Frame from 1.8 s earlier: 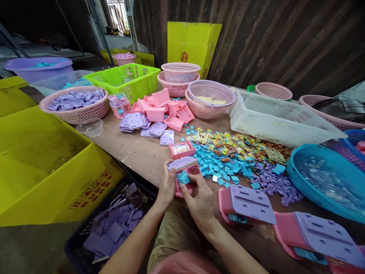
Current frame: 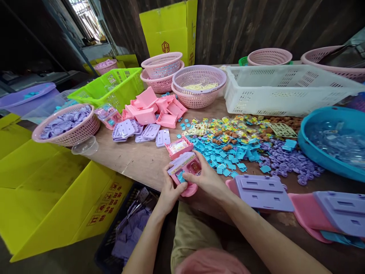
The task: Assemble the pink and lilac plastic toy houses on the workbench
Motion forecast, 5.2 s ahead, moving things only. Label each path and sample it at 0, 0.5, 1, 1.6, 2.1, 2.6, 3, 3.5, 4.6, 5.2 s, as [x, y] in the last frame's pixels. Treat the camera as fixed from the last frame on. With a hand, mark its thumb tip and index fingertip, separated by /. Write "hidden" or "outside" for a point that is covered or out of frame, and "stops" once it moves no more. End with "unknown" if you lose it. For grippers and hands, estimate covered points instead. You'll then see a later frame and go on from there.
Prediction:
pink and lilac toy house: [185, 171] [184, 170] [182, 178] [192, 175] [182, 175] stops
pink and lilac toy house: [259, 194] [259, 194] [259, 194] [233, 190] [226, 187] [227, 188] [219, 186] stops
pink and lilac toy house: [334, 217] [334, 217] [334, 217] [334, 217] [295, 208] [286, 207] [280, 205] [274, 203] stops
pink and lilac toy house: outside outside outside outside outside outside [346, 223] [360, 228] outside outside
left hand: [186, 181]/[174, 165] [185, 181]/[174, 166] [177, 194]/[175, 174] [201, 191]/[203, 165] [213, 194]/[222, 170] [223, 201]/[227, 170] [268, 223]/[274, 189] [333, 236]/[351, 224] [359, 258]/outside outside/[350, 200]

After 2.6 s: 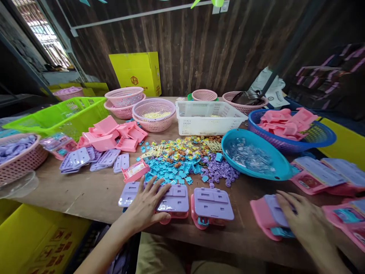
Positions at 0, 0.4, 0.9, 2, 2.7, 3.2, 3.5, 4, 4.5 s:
pink and lilac toy house: [212, 207] [208, 207] [205, 206] stops
pink and lilac toy house: [277, 217] [245, 210] [252, 211] [264, 221] [264, 210] stops
left hand: [170, 216]/[172, 185] [201, 226]/[203, 194] [241, 223]/[248, 210] [257, 236]/[258, 218] [257, 208]/[246, 192] [256, 204]/[245, 190] [256, 204]/[245, 190] [257, 204]/[246, 189] [261, 210]/[250, 193]
right hand: [280, 195]/[271, 190] [250, 187]/[243, 182] [232, 187]/[224, 181] [278, 206]/[267, 204] [278, 212]/[279, 214] [286, 216]/[284, 220] [281, 229]/[278, 237] [277, 230]/[271, 233] [280, 230]/[272, 234]

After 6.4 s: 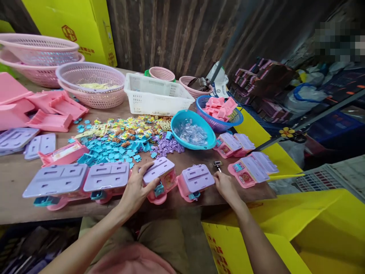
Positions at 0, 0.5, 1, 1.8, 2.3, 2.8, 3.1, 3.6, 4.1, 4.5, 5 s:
pink and lilac toy house: [107, 180] [107, 180] [107, 180] [107, 180] [125, 183] [120, 184] [115, 180] [115, 180] [124, 181] [121, 175] [120, 174]
pink and lilac toy house: [160, 177] [164, 179] [164, 179] [166, 185] stops
small purple plastic knob: hidden hidden hidden hidden hidden hidden [136, 186] [107, 191] [123, 198] [121, 194] [122, 191]
left hand: [156, 177]/[154, 164] [162, 177]/[160, 165] [164, 177]/[161, 165] [129, 184]/[140, 167] [120, 190]/[123, 168] [118, 192]/[119, 168] [134, 185]/[145, 189] [103, 187]/[114, 197] [119, 196]/[123, 174] [115, 180]/[117, 163] [115, 178]/[117, 164]
right hand: [216, 176]/[216, 179] [167, 195]/[166, 202] [169, 194]/[165, 199] [205, 176]/[199, 174] [210, 174]/[209, 174] [213, 166]/[213, 164] [138, 188]/[138, 187] [113, 193]/[110, 196] [125, 198]/[126, 202] [121, 194]/[122, 197] [122, 192]/[123, 195]

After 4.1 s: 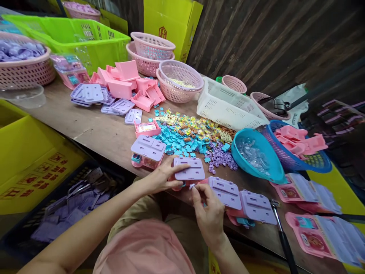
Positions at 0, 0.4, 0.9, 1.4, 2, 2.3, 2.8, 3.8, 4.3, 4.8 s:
pink and lilac toy house: [148, 151] [148, 151] [148, 151] [148, 151] [153, 152] [149, 152] [153, 157] [144, 162] [229, 171] [332, 183]
pink and lilac toy house: [189, 171] [187, 165] [187, 164] [187, 163] [189, 170] [189, 170] [189, 170] [189, 170] [189, 170] hidden
pink and lilac toy house: [255, 209] [255, 209] [255, 209] [255, 209] [255, 209] [255, 209] [255, 209] [255, 209] [259, 210] [353, 194]
small purple plastic knob: [192, 186] [187, 181] [188, 179] hidden hidden hidden hidden hidden hidden hidden
left hand: [182, 182]/[190, 165] [184, 167]/[186, 153] [185, 166]/[185, 154] [185, 166]/[185, 153] [155, 157]/[162, 139] [148, 155]/[153, 142] [155, 150]/[153, 142] [145, 162]/[149, 150] unknown
right hand: [195, 188]/[193, 191] [189, 181]/[186, 184] [189, 180]/[187, 183] [190, 179]/[185, 181] [215, 171]/[216, 176] [219, 162]/[220, 168] [155, 168]/[154, 175] [202, 180]/[195, 165] [264, 228]/[259, 189] [348, 194]/outside

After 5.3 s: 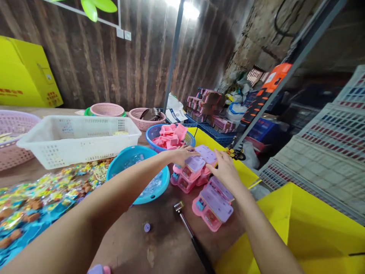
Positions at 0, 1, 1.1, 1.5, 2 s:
pink and lilac toy house: hidden hidden hidden [227, 206] [227, 198]
pink and lilac toy house: [98, 270] [221, 188] [233, 177] stops
right hand: [207, 164]/[213, 150] [217, 202]/[223, 173] [232, 185]/[242, 166] [230, 177]/[235, 166] [242, 177]/[240, 168]

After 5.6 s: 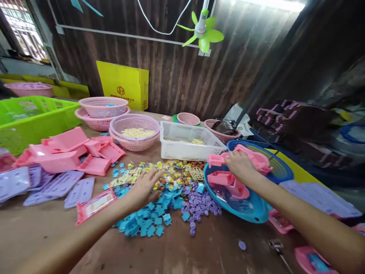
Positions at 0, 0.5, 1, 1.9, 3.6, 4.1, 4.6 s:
pink plastic wall panel: [95, 166] [95, 166] [98, 165] [63, 248] [31, 243] stops
pink plastic wall panel: [112, 152] [112, 152] [107, 150] [100, 147] [123, 180] stops
pink plastic wall panel: [60, 161] [60, 161] [60, 161] [60, 161] hidden [130, 262] outside
pink plastic house base: hidden hidden hidden hidden [250, 158] [251, 156] [205, 269]
pink plastic house base: [240, 160] [236, 167] [213, 170] stops
left hand: [157, 187]/[166, 172] [110, 161]/[112, 161] [116, 158]/[116, 158] [79, 254]/[84, 260] unknown
right hand: [230, 161]/[229, 163] [195, 169]/[194, 170] [97, 141]/[94, 135] [90, 155]/[96, 145] [234, 173]/[232, 165] [248, 162]/[249, 162] [203, 250]/[206, 263]

